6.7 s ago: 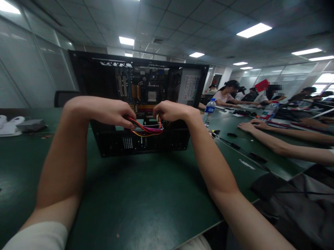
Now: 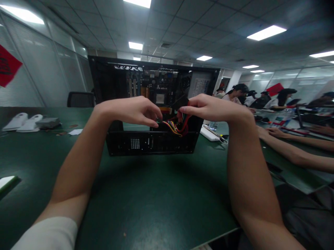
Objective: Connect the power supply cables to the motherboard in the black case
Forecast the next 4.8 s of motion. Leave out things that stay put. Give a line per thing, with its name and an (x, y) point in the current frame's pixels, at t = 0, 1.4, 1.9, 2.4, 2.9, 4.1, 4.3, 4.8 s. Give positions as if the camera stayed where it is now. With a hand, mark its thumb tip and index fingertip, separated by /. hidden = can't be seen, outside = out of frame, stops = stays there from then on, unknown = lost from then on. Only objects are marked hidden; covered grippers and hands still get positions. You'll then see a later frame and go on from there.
multicolored power cable bundle: (176, 126) (180, 123) (178, 126) (177, 129) (175, 121) (168, 124) (169, 123) (169, 122)
left hand: (158, 126)/(162, 122) (172, 113)/(168, 107) (168, 117)/(173, 99) (170, 123)/(177, 103) (166, 114)/(167, 99) (160, 119)/(163, 116) (158, 118)/(161, 117) (158, 120)/(157, 120)
right hand: (177, 113)/(186, 119) (178, 115)/(184, 121) (174, 120)/(183, 125) (170, 124)/(174, 130) (171, 104)/(172, 113) (160, 119)/(161, 118) (160, 119)/(164, 121) (163, 116)/(169, 121)

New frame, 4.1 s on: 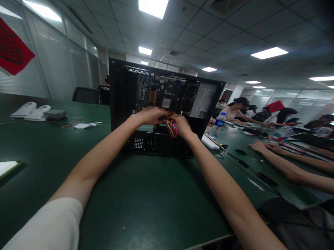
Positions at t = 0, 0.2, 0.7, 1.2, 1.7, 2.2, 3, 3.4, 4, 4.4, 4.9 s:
multicolored power cable bundle: (172, 128) (172, 126) (173, 125) (169, 125) (164, 127) (163, 128) (162, 128) stops
left hand: (165, 122)/(167, 120) (163, 120)/(165, 120) (163, 123)/(161, 123) (158, 119)/(158, 118) (159, 122)/(160, 123) (158, 122)/(160, 123) (158, 123)/(158, 121) stops
right hand: (165, 121)/(165, 121) (164, 122)/(168, 124) (167, 120)/(172, 124) (168, 118)/(170, 121) (166, 126)/(170, 126) (167, 128)/(168, 126) (167, 128)/(168, 126) (166, 128)/(167, 126) (164, 128)/(167, 126) (163, 129)/(167, 130) (164, 129)/(168, 129)

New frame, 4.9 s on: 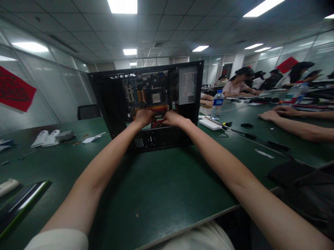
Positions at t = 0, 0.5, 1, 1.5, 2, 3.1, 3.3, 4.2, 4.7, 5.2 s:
right hand: (160, 124)/(165, 123) (162, 121)/(162, 120) (161, 118)/(160, 119) (159, 116)/(158, 115) (159, 118)/(159, 116) (159, 117)/(161, 118) (159, 117)/(161, 119) (156, 117)/(160, 118) (156, 118)/(158, 119) unknown

